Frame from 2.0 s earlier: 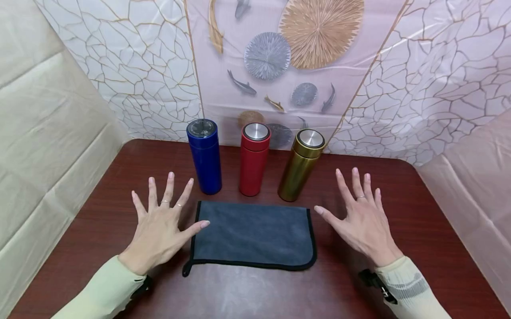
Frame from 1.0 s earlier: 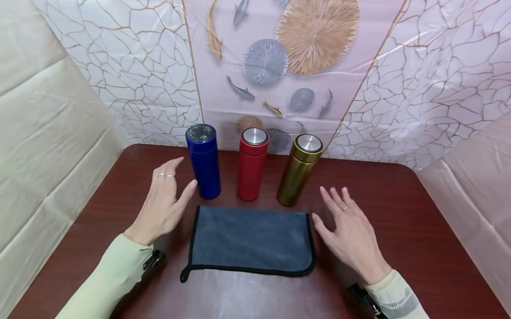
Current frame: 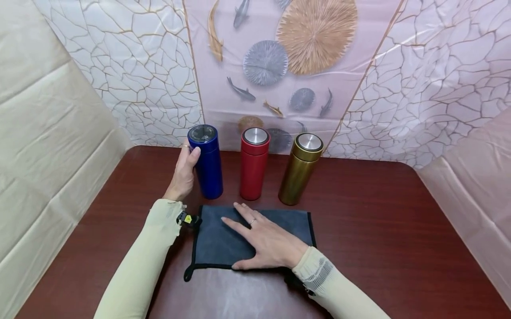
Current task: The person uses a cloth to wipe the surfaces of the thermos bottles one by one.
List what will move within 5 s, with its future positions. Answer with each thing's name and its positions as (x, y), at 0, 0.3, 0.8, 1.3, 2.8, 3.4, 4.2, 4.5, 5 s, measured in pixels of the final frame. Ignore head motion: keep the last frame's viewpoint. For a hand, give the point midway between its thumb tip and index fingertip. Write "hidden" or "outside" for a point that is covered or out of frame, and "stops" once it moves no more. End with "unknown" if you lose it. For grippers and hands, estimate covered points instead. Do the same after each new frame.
blue thermos bottle: (207, 164) (207, 163) (207, 164) (208, 164) (198, 153) (193, 159) (184, 159) (206, 173) (263, 219)
grey and yellow cloth with black trim: (253, 238) (253, 238) (255, 236) (257, 237) (281, 194) (235, 208) (227, 215) (233, 203) (277, 171)
left hand: (205, 140) (212, 143) (208, 142) (209, 141) (185, 123) (183, 131) (169, 130) (194, 140) (257, 168)
right hand: (233, 240) (226, 245) (225, 247) (225, 234) (290, 178) (240, 209) (235, 224) (239, 211) (280, 180)

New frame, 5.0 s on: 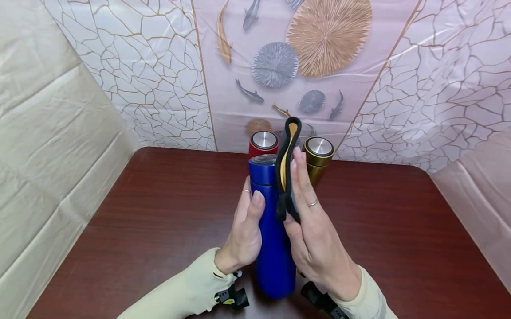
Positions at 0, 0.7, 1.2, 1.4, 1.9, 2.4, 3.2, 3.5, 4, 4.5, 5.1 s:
blue thermos bottle: (272, 227) (206, 182) (170, 170) (183, 171) (261, 224) (257, 213) (200, 140) (210, 146) (282, 197) (242, 168) (188, 141)
grey and yellow cloth with black trim: (287, 179) (236, 218) (223, 232) (225, 226) (270, 186) (271, 183) (230, 190) (230, 181) (297, 142) (257, 165) (231, 189)
left hand: (266, 173) (193, 142) (145, 124) (165, 131) (256, 168) (254, 162) (182, 105) (197, 109) (275, 142) (238, 124) (169, 102)
right hand: (290, 187) (244, 227) (231, 245) (235, 239) (275, 201) (275, 198) (240, 204) (239, 191) (297, 155) (263, 179) (241, 199)

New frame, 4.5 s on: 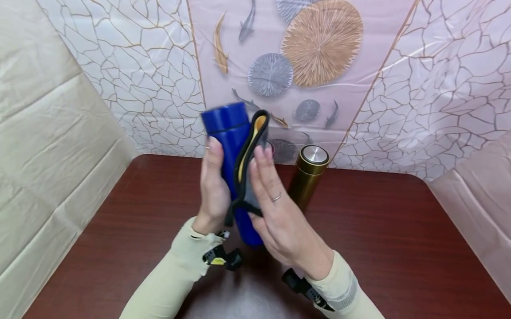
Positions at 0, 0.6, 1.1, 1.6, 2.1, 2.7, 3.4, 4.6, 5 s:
blue thermos bottle: (235, 175) (182, 147) (178, 145) (187, 144) (268, 200) (248, 178) (207, 151) (196, 152) (196, 152)
grey and yellow cloth with black trim: (250, 171) (225, 195) (222, 195) (228, 190) (276, 159) (262, 169) (230, 190) (225, 199) (225, 198)
left hand: (231, 131) (165, 110) (162, 112) (172, 116) (269, 150) (248, 141) (199, 125) (183, 118) (185, 119)
right hand: (255, 185) (234, 205) (230, 212) (239, 205) (281, 171) (267, 180) (240, 200) (231, 211) (235, 210)

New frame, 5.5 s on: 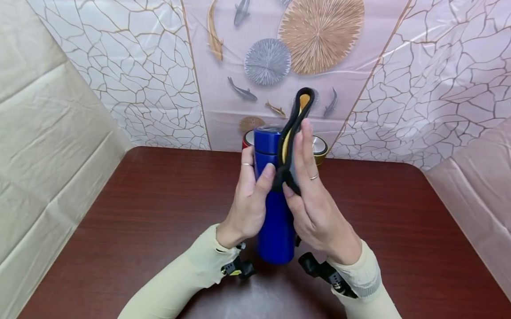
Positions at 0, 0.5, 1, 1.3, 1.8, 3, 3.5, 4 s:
blue thermos bottle: (274, 199) (228, 164) (187, 142) (187, 142) (187, 139) (271, 196) (248, 173) (179, 142)
grey and yellow cloth with black trim: (293, 146) (242, 175) (221, 191) (222, 189) (228, 189) (288, 151) (274, 163) (216, 197)
left hand: (272, 151) (220, 121) (167, 105) (171, 106) (171, 107) (270, 147) (243, 134) (156, 111)
right hand: (291, 162) (250, 189) (231, 204) (234, 201) (238, 201) (286, 168) (262, 185) (223, 212)

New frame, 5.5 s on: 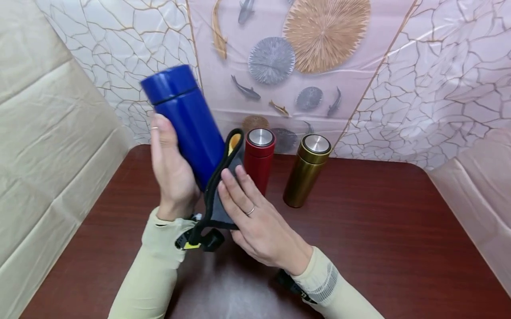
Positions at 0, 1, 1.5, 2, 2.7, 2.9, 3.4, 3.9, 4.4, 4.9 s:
blue thermos bottle: (198, 142) (281, 198) (226, 152) (199, 139) (191, 142) (185, 141) (227, 158) (270, 200) (198, 150) (196, 150)
grey and yellow cloth with black trim: (225, 190) (297, 145) (240, 177) (229, 184) (224, 187) (224, 189) (238, 179) (291, 150) (221, 196) (219, 196)
left hand: (177, 109) (281, 155) (211, 120) (185, 106) (169, 107) (163, 110) (217, 123) (276, 150) (177, 112) (176, 112)
right hand: (231, 205) (296, 157) (244, 193) (237, 199) (231, 206) (230, 207) (245, 192) (289, 163) (227, 209) (225, 209)

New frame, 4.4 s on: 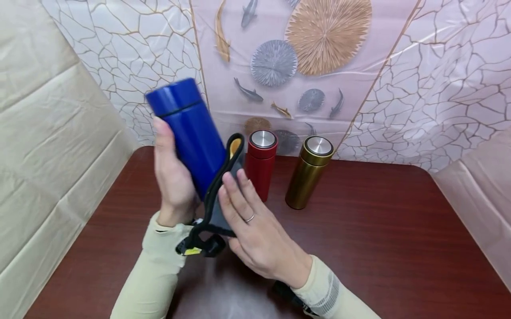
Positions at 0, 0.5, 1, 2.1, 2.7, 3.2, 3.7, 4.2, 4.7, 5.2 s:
blue thermos bottle: (200, 152) (199, 151) (268, 202) (171, 142) (278, 202) (218, 154) (197, 142) (188, 143) (194, 148) (272, 198)
grey and yellow cloth with black trim: (224, 197) (221, 197) (288, 155) (224, 195) (293, 153) (238, 185) (236, 188) (224, 191) (229, 186) (286, 156)
left hand: (181, 114) (180, 114) (268, 144) (145, 112) (277, 154) (198, 119) (177, 109) (174, 110) (174, 117) (264, 146)
right hand: (229, 210) (227, 210) (285, 169) (228, 215) (291, 172) (242, 201) (241, 201) (230, 211) (236, 205) (285, 167)

